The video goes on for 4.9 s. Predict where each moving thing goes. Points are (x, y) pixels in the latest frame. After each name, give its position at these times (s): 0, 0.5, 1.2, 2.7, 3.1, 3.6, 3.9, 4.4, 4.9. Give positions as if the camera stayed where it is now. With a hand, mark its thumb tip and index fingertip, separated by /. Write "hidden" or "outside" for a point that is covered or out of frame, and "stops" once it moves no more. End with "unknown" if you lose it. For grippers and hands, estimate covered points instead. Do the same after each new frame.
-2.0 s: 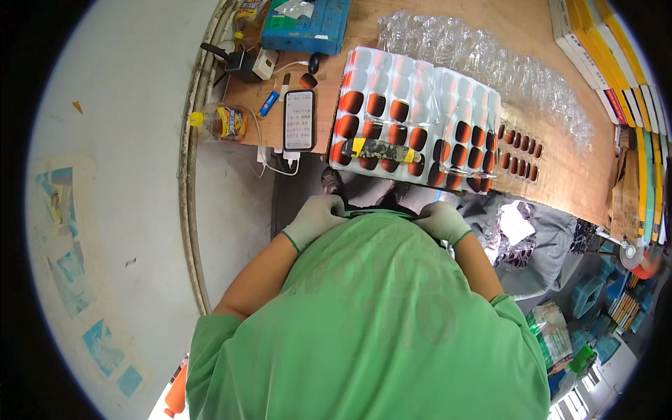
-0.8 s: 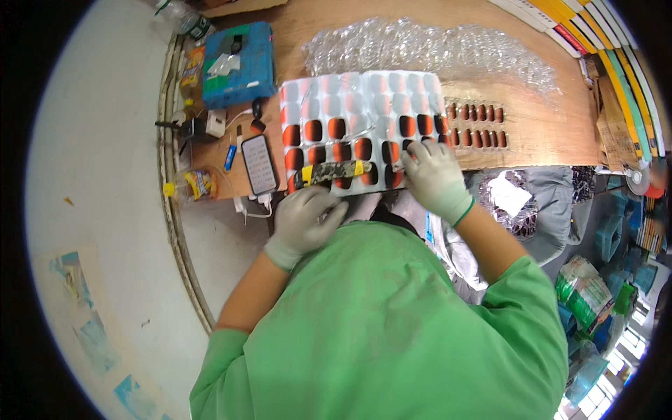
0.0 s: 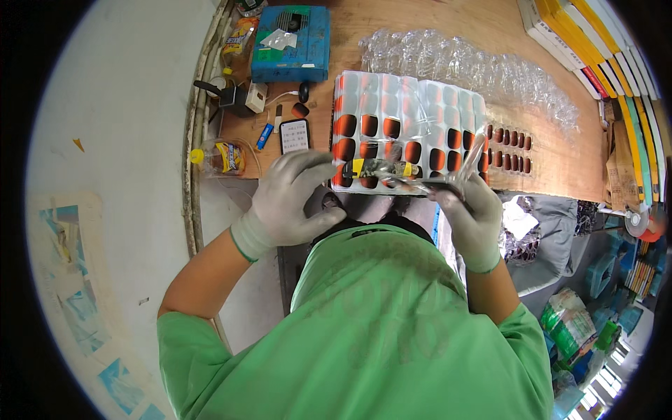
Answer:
clear-framed sunglasses: (412, 184) (452, 187) (422, 204) (530, 159) stops
clear-framed sunglasses: (412, 131) (412, 131) (412, 131) (381, 138) (377, 125) (352, 131) (385, 140) (452, 179) (456, 175)
left hand: (340, 207)/(332, 173) (456, 204)/(441, 199) (420, 224)/(408, 204) (394, 149)/(389, 126) (378, 127)/(375, 118) (349, 137)/(352, 126) (392, 147)/(395, 129) (458, 202)/(457, 188) (460, 192)/(462, 183)
right hand: (442, 195)/(437, 182) (515, 147)/(500, 119) (435, 223)/(415, 200) (533, 149)/(536, 146) (457, 141)/(459, 131) (489, 184)/(497, 184) (482, 183)/(486, 182) (477, 185)/(478, 184) (499, 189)/(493, 180)

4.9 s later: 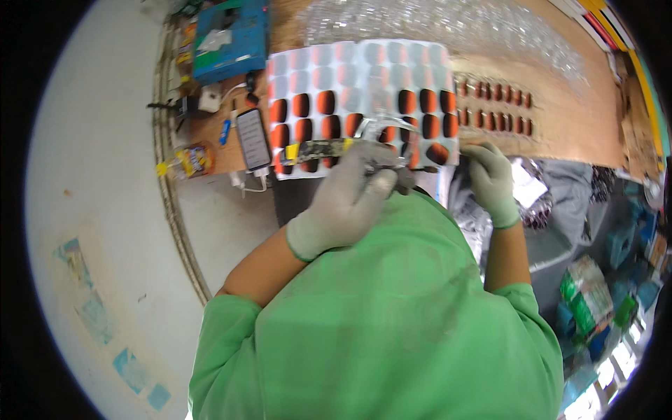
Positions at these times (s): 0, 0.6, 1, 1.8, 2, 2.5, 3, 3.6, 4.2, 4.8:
clear-framed sunglasses: (388, 152) (365, 149) (377, 152) (365, 148) (365, 148) (388, 150) (380, 151) (365, 155) (248, 202) (392, 164)
left hand: (386, 176)/(390, 163) (381, 177)/(367, 139) (391, 183)/(378, 146) (382, 178)/(366, 141) (387, 177)/(371, 143) (396, 182)/(385, 147) (389, 183)/(377, 149) (370, 178)/(365, 153) (242, 223)/(258, 198) (393, 185)/(409, 145)
right hand: (473, 157)/(465, 147) (447, 155)/(453, 139) (441, 156)/(448, 149) (434, 156)/(436, 142) (433, 158)/(436, 146) (440, 165)/(431, 149) (450, 154)/(455, 142) (456, 148)/(459, 131) (409, 111)/(411, 102) (413, 110)/(420, 93)

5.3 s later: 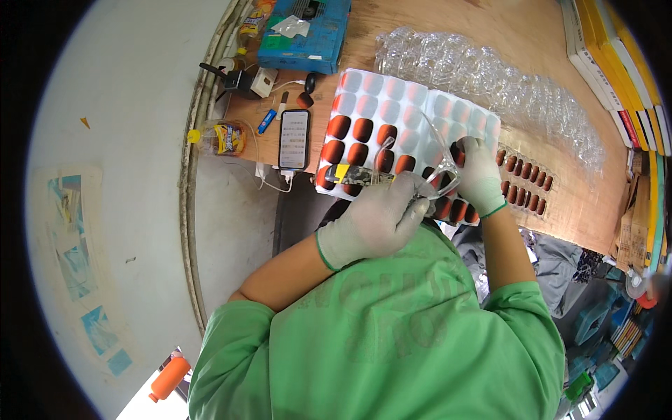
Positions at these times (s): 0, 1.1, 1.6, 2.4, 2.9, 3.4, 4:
clear-framed sunglasses: (425, 191) (389, 185) (440, 215) (374, 207) (356, 213) (364, 182) (508, 201)
red-brown tinted lens: (459, 152) (431, 189) (447, 212) (409, 205) (403, 220) (403, 188) (504, 216)
left hand: (419, 204)/(421, 192) (390, 186)/(399, 176) (425, 221)/(424, 209) (383, 218)/(390, 198) (368, 225)/(383, 202) (369, 200)/(385, 176) (386, 143)/(376, 120)
right hand: (451, 161)/(463, 149) (434, 204)/(451, 183) (461, 218)/(455, 209) (413, 207)/(414, 215) (399, 236)/(397, 218) (389, 201)/(394, 191) (510, 232)/(506, 214)

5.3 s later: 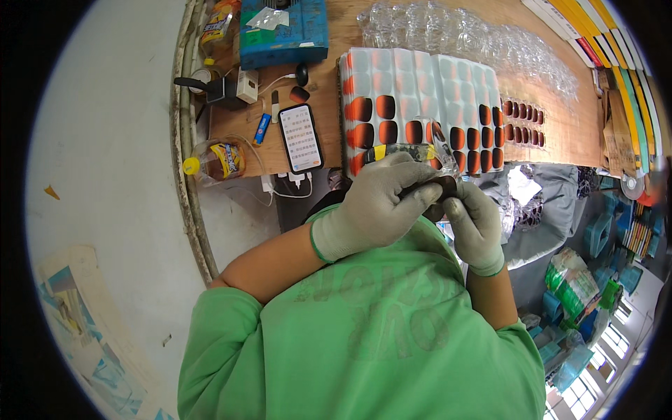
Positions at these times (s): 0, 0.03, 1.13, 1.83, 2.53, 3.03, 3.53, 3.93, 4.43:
clear-framed sunglasses: (439, 192) (440, 192) (483, 126) (538, 133) (548, 130) stops
clear-framed sunglasses: hidden hidden hidden (329, 37) (448, 132) (401, 160) (468, 159) (474, 159) (450, 160)
red-brown tinted lens: (434, 210) (435, 210) (493, 144) hidden hidden hidden hidden hidden hidden
red-brown tinted lens: (441, 186) (443, 186) (476, 116) hidden hidden hidden hidden hidden hidden
red-brown tinted lens: (497, 115) (497, 115) (497, 115) (497, 115) (503, 117) (460, 149) (509, 159) (509, 151) (481, 156)
left hand: (432, 192)/(435, 177) (434, 191)/(437, 176) (469, 127)/(470, 110) (333, 23)/(334, 27) (460, 148)/(450, 138) (396, 183)/(393, 164) (476, 167)/(468, 157) (481, 170)/(470, 156) (450, 174)/(448, 153)
right hand: (449, 200)/(435, 190) (450, 199)/(436, 189) (482, 137)/(478, 132) (537, 129)/(537, 128) (501, 117)/(496, 118) (454, 154)/(462, 136) (500, 155)/(499, 142) (497, 153)/(490, 155) (477, 167)/(471, 162)

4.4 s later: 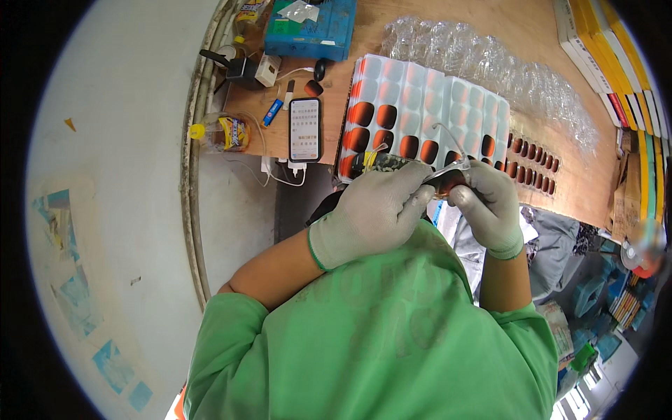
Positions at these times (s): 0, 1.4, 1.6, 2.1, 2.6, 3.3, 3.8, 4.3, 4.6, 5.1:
clear-framed sunglasses: (427, 181) (484, 158) (460, 169) (435, 199) (428, 199) (418, 192) (516, 160) (551, 185) (554, 184) (561, 180)
clear-framed sunglasses: hidden hidden hidden hidden hidden hidden hidden (369, 38) (389, 4) (411, 184)
red-brown tinted lens: (447, 181) (492, 181) (476, 191) (430, 217) (419, 214) (443, 216) hidden hidden hidden hidden
red-brown tinted lens: (361, 113) (382, 113) (434, 160) (433, 190) (432, 187) (396, 182) hidden hidden hidden hidden
left hand: (423, 193)/(428, 173) (380, 108)/(374, 107) (441, 163)/(434, 155) (428, 198)/(434, 183) (419, 200)/(426, 183) (388, 195)/(395, 176) (432, 32)/(420, 32) (380, 39)/(371, 39) (399, 7)/(391, 10) (401, 200)/(403, 177)
right hand: (452, 193)/(450, 187) (478, 194)/(485, 133) (450, 187)/(450, 156) (448, 204)/(434, 197) (438, 202)/(426, 192) (405, 204)/(413, 196) (503, 170)/(500, 163) (551, 174)/(550, 175) (530, 166)/(536, 157) (487, 150)/(496, 141)

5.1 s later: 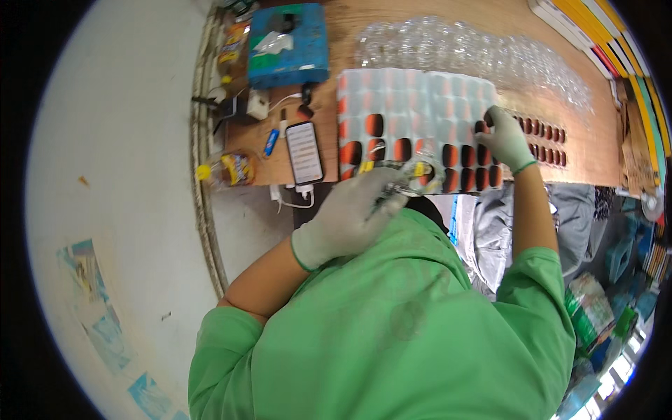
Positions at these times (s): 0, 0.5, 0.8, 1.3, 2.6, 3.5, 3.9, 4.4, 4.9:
clear-framed sunglasses: (404, 184) (372, 178) (411, 173) (453, 166) (413, 221) (463, 180) (436, 188) (437, 213) (481, 174)
red-brown tinted lens: (483, 128) (424, 164) (420, 171) (471, 157) (424, 227) (466, 200) (431, 204) (427, 224) hidden
red-brown tinted lens: (375, 125) (375, 125) (375, 125) (375, 125) (375, 125) (459, 168) (436, 177) (441, 204) (461, 172)
left hand: (397, 201)/(396, 179) (366, 186)/(373, 181) (412, 183)/(412, 168) (455, 175)/(447, 166) (396, 173)/(394, 158) (452, 171)/(450, 158) (425, 186)/(428, 175) (424, 213)/(434, 192) (476, 177)/(480, 162)
right hand: (482, 134)/(489, 123) (434, 165)/(440, 152) (436, 177)/(440, 160) (480, 159)/(475, 165) (433, 236)/(442, 223) (472, 189)/(461, 186) (448, 187)/(434, 179) (442, 216)/(435, 210) (487, 185)/(482, 171)

